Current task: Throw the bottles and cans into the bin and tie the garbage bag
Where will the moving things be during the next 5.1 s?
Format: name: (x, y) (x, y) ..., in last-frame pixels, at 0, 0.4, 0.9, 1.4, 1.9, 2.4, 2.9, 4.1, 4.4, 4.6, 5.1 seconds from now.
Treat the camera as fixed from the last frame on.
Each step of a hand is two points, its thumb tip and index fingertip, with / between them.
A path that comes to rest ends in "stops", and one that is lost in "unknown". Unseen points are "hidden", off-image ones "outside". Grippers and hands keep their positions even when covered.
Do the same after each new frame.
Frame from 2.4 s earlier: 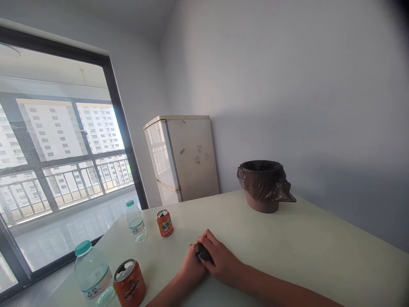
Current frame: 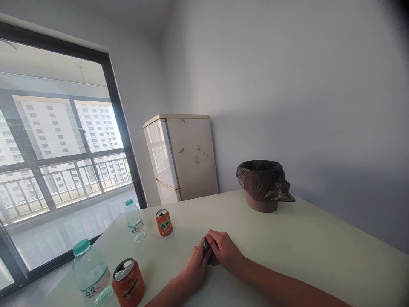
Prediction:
folded black plastic bag: (210, 253) (210, 254) (210, 250) (210, 255) (210, 255) (210, 255) (210, 255) (248, 245) (288, 250) (296, 249) (294, 249)
left hand: (208, 249)/(207, 238) (208, 249)/(210, 241) (207, 251)/(212, 251) (206, 253)/(211, 249) (207, 253)/(211, 251) (206, 253)/(211, 252) (207, 252)/(211, 254) (215, 252)/(216, 259) (216, 266)/(220, 269) (217, 272)/(222, 273) (217, 274)/(220, 277)
right hand: (206, 234)/(214, 246) (206, 235)/(213, 247) (204, 240)/(210, 246) (206, 238)/(213, 247) (205, 239)/(213, 248) (205, 239)/(213, 248) (205, 239)/(214, 248) (261, 248)/(250, 247) (298, 253)/(293, 249) (300, 254)/(289, 242) (285, 242)/(288, 231)

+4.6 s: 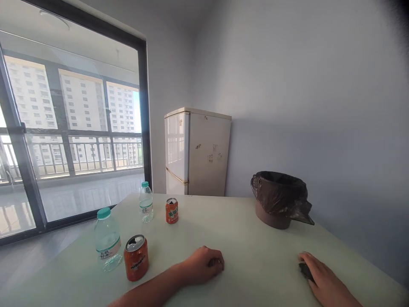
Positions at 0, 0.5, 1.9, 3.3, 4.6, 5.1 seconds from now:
brown plastic bin: (277, 202) (277, 202) (276, 202) (209, 217) stops
black bin liner bag: (281, 194) (281, 194) (275, 195) (207, 209) stops
clear bottle with teal cap: (108, 240) (108, 240) (108, 240) (108, 240) (104, 249) (110, 246)
right hand: (307, 278)/(296, 262) (293, 260)/(298, 251) (272, 185)/(276, 187) (130, 242)/(139, 214) (98, 235)/(88, 221) (105, 224)/(94, 218)

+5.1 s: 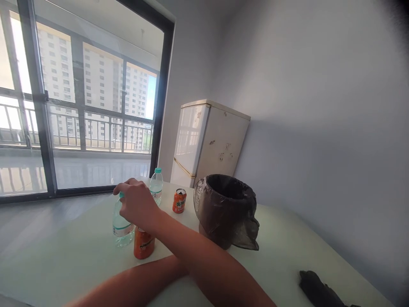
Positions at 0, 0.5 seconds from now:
clear bottle with teal cap: (123, 223) (222, 157)
right hand: (122, 202)/(112, 194) (246, 158)/(252, 151)

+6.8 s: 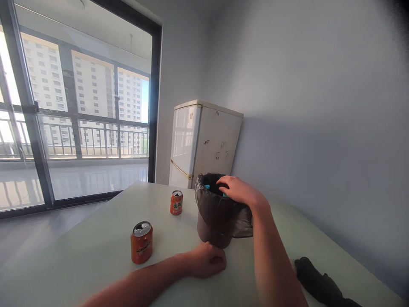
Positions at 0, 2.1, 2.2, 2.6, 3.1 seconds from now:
orange soda can: (142, 243) (156, 220) (171, 204) (232, 170) hidden
right hand: (219, 187)/(214, 187) (153, 228)/(146, 209) (170, 211)/(163, 193) (232, 172)/(231, 161) (226, 191)/(223, 185)

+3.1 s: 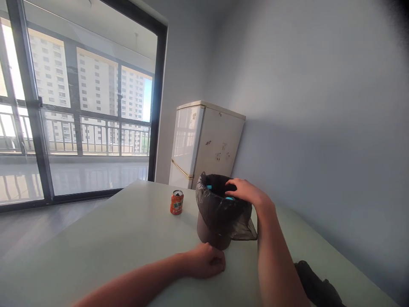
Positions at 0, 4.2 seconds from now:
orange soda can: (176, 202) (198, 181)
right hand: (227, 192)/(225, 186) (197, 184)/(196, 169)

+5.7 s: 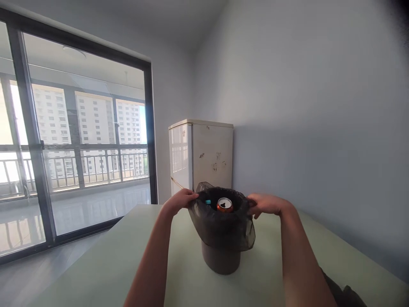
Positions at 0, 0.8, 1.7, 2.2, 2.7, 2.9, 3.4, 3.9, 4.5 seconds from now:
black bin liner bag: (222, 222) (222, 197) (220, 195) (221, 200) (222, 195) stops
left hand: (203, 196)/(197, 202) (182, 169)/(181, 176) (183, 180)/(182, 174) (204, 175)/(204, 179) unknown
right hand: (248, 216)/(243, 215) (255, 170)/(254, 173) (229, 183)/(230, 176) (218, 181)/(215, 180) (216, 181)/(213, 181) (220, 179)/(217, 177) (232, 170)/(227, 174) (225, 177)/(227, 179) (211, 188)/(214, 183)

